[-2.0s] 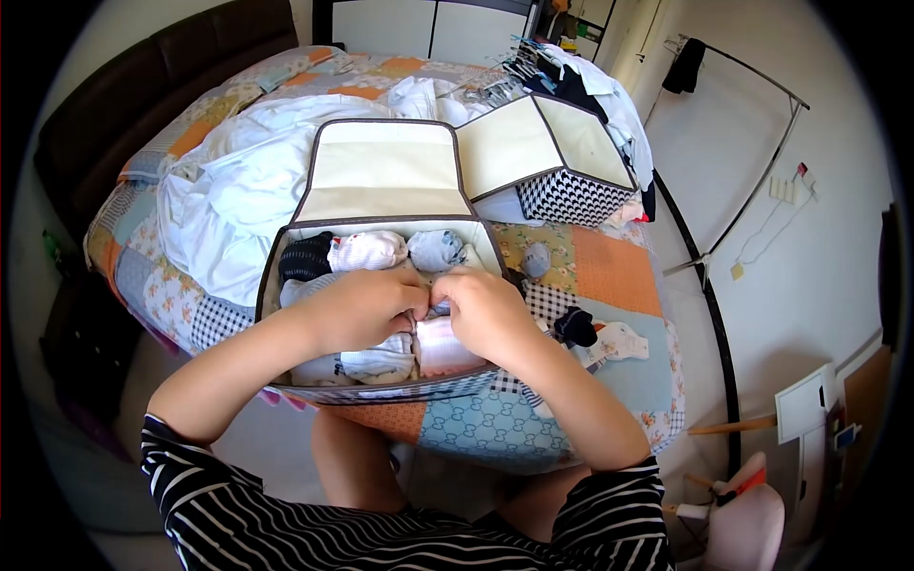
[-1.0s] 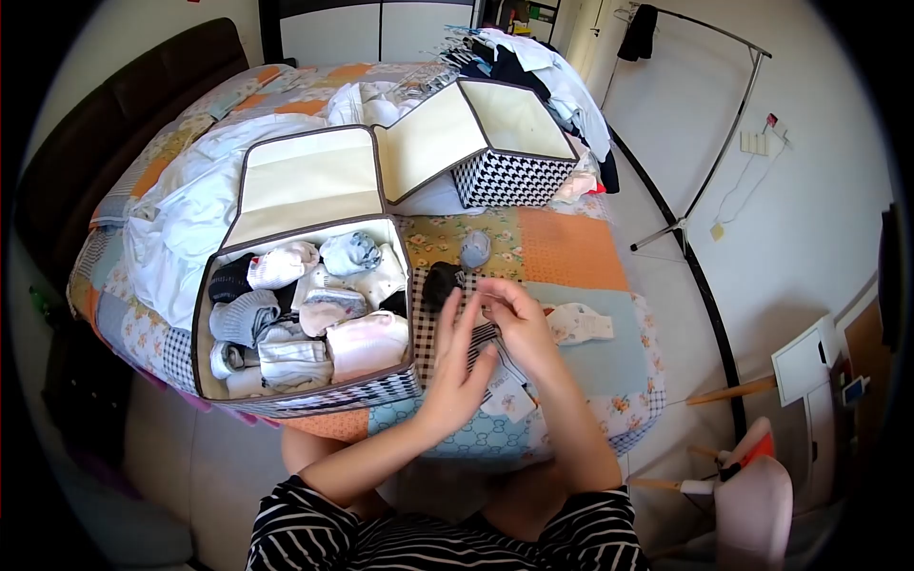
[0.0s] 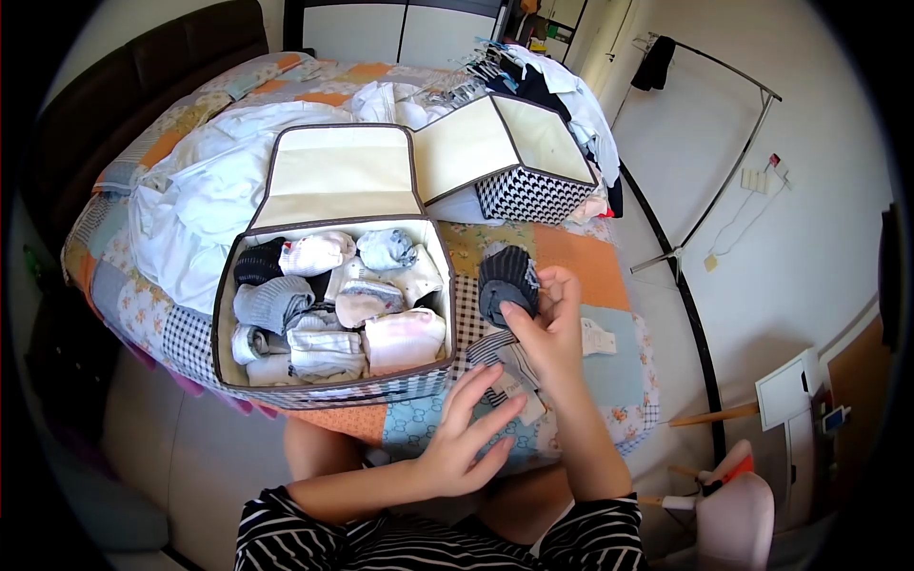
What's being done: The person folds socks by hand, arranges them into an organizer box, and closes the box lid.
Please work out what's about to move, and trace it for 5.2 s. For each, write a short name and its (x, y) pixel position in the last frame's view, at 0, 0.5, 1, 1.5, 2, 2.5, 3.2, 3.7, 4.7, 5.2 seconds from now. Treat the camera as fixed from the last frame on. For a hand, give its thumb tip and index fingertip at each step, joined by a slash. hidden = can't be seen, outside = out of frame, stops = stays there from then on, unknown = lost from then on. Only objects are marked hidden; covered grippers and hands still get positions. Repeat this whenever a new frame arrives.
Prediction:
dark gray rolled socks: (507, 284) (417, 268) (425, 298) (422, 289) stops
light blue-gray rolled socks: (496, 257) (496, 257) (496, 257) (496, 257) (496, 257) (496, 260) (515, 319) (434, 389) (303, 375) (279, 364)
left hand: (506, 439)/(523, 400) (367, 295)/(386, 253) (392, 307)/(414, 300) (403, 309)/(439, 264) (544, 358)/(533, 289) (502, 338)/(497, 300) (513, 346)/(488, 300) (414, 450)/(390, 381) (273, 371)/(268, 368) (377, 494)/(361, 361)
right hand: (502, 307)/(536, 270) (417, 276)/(446, 255) (441, 291)/(433, 283) (463, 295)/(439, 252) (553, 318)/(537, 279) (496, 278)/(503, 251) (529, 339)/(523, 302) (460, 416)/(439, 360) (308, 371)/(305, 362) (398, 446)/(366, 343)

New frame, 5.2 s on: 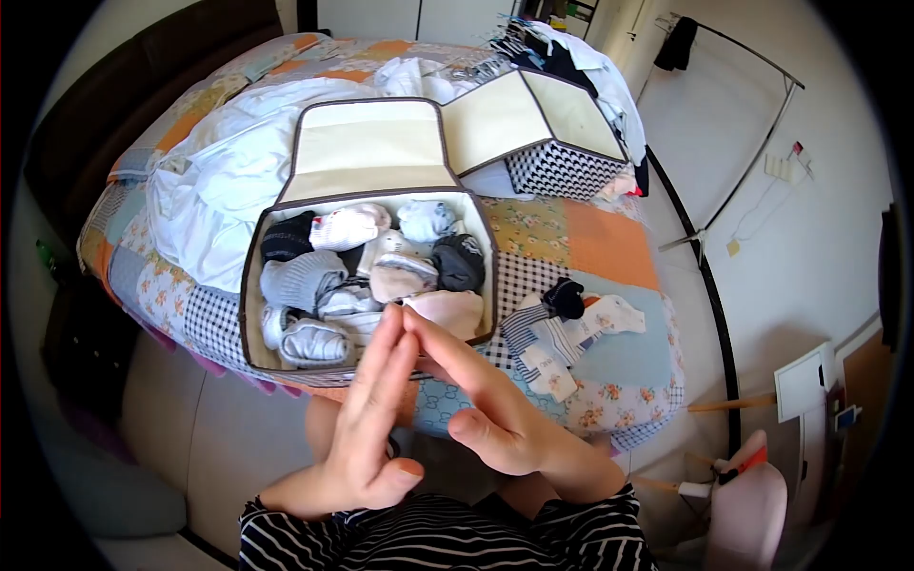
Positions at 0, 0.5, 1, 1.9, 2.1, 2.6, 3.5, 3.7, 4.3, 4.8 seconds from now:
navy rolled socks: (564, 298) (564, 298) (569, 300) (557, 304) (450, 320) (403, 329) (394, 333) stops
white striped socks with orange patch: (567, 335) (567, 335) (567, 335) (567, 335) (567, 335) (567, 335) (567, 335) (567, 335) (580, 326) (617, 347)
left hand: (424, 477)/(406, 334) (587, 368)/(585, 310) (570, 322)/(570, 299) (562, 411)/(589, 367) (450, 408)/(482, 367) (385, 352)/(380, 340) (534, 431)/(538, 358) (571, 401)/(584, 348) (544, 364)/(548, 325) (588, 384)/(550, 306)
right hand: (448, 424)/(412, 315) (582, 344)/(575, 309) (565, 323)/(576, 298) (573, 358)/(586, 348) (497, 350)/(495, 331) (447, 329)/(412, 320) (532, 384)/(534, 331) (560, 378)/(571, 337) (571, 351)/(580, 339) (659, 361)/(653, 336)

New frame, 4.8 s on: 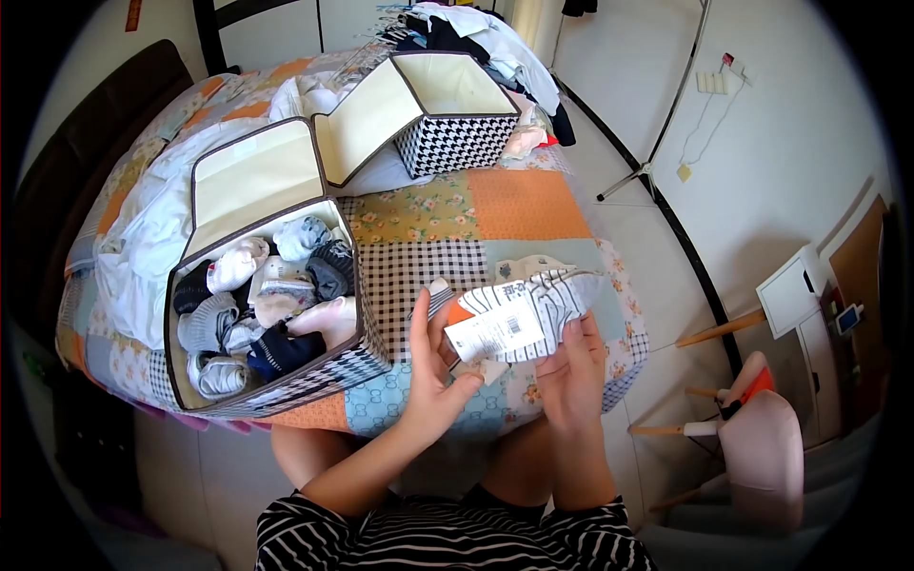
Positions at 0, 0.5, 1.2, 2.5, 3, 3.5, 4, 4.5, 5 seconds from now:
white striped socks with orange patch: (517, 317) (444, 375) (226, 338) (201, 349) stops
blue striped socks with tag: (441, 300) (441, 300) (441, 300) (448, 324) (457, 334) (464, 363) (292, 375) (289, 324) (281, 327)
left hand: (480, 368)/(424, 292) (385, 425)/(381, 387) (190, 368)/(167, 326) (449, 362)/(451, 329) (441, 330)/(439, 306) (465, 361)/(448, 317) (260, 399)/(158, 329) (256, 368)/(240, 314) (274, 365)/(255, 328)
right hand: (575, 321)/(563, 294) (489, 358)/(489, 313) (249, 329)/(225, 284) (490, 352)/(495, 325) (482, 358)/(487, 327) (483, 378)/(492, 341) (342, 358)/(308, 330) (314, 270)/(297, 255) (299, 353)/(277, 316)

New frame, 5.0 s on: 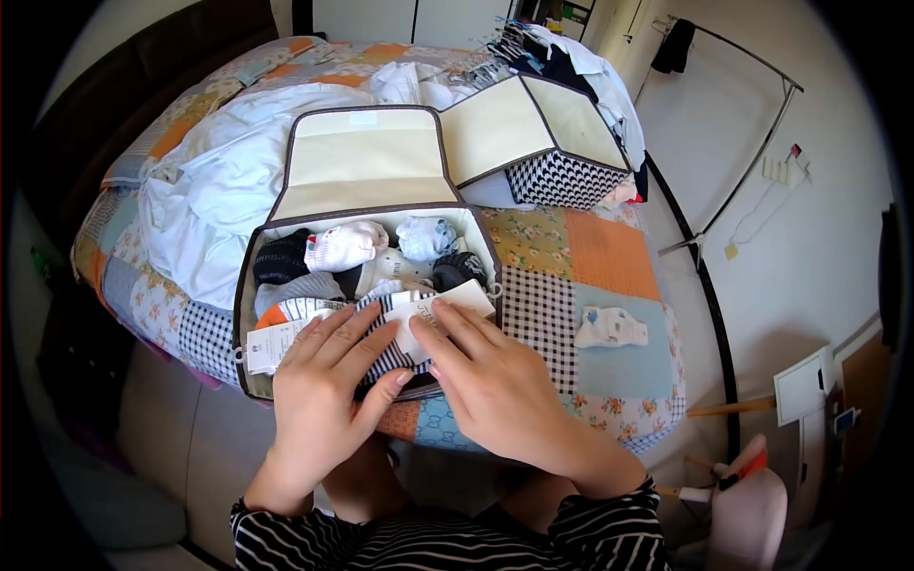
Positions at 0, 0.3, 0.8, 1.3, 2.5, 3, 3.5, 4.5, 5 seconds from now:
blue striped socks with tag: (404, 331) (405, 335) (403, 340) (394, 343) (381, 337) stops
white socks with blue print: (611, 328) (611, 328) (611, 328) (611, 328) (611, 328) (615, 328) (641, 359) (386, 367) (357, 271)
left hand: (406, 375)/(389, 330) (414, 385)/(402, 339) (388, 365)/(397, 327) (365, 382)/(367, 360) (503, 455)/(529, 419) (596, 348)/(583, 313) (643, 400)/(661, 368) (337, 411)/(297, 342) (318, 288)/(312, 229)
right hand: (438, 367)/(423, 323) (437, 372)/(434, 326) (433, 375)/(437, 328) (436, 375)/(440, 332) (493, 400)/(496, 344) (616, 362)/(630, 340) (636, 367)/(655, 344) (461, 382)/(466, 297) (417, 268)/(413, 242)

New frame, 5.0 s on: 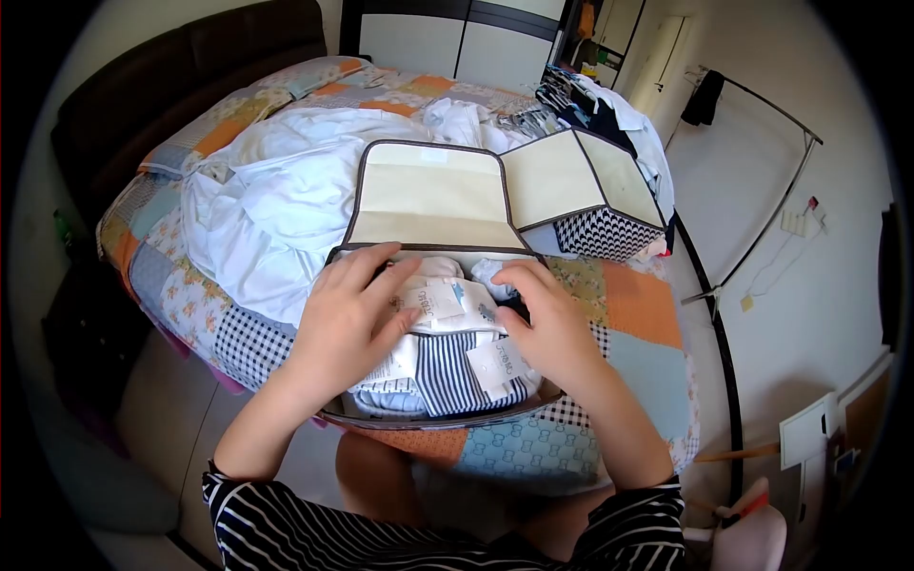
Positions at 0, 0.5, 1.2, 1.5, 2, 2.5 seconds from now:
houndstooth organizer box with lid: (433, 335) (433, 335) (433, 335) (433, 335) (437, 337) (449, 349)
left hand: (412, 316)/(414, 261) (446, 390)/(454, 315) (353, 258)/(348, 234) (358, 268)/(337, 218) (297, 234)/(337, 236) (297, 346)/(325, 308)
right hand: (501, 307)/(501, 284) (459, 371)/(471, 312) (525, 269)/(528, 246) (527, 260)/(530, 232) (583, 241)/(529, 239) (585, 360)/(562, 324)

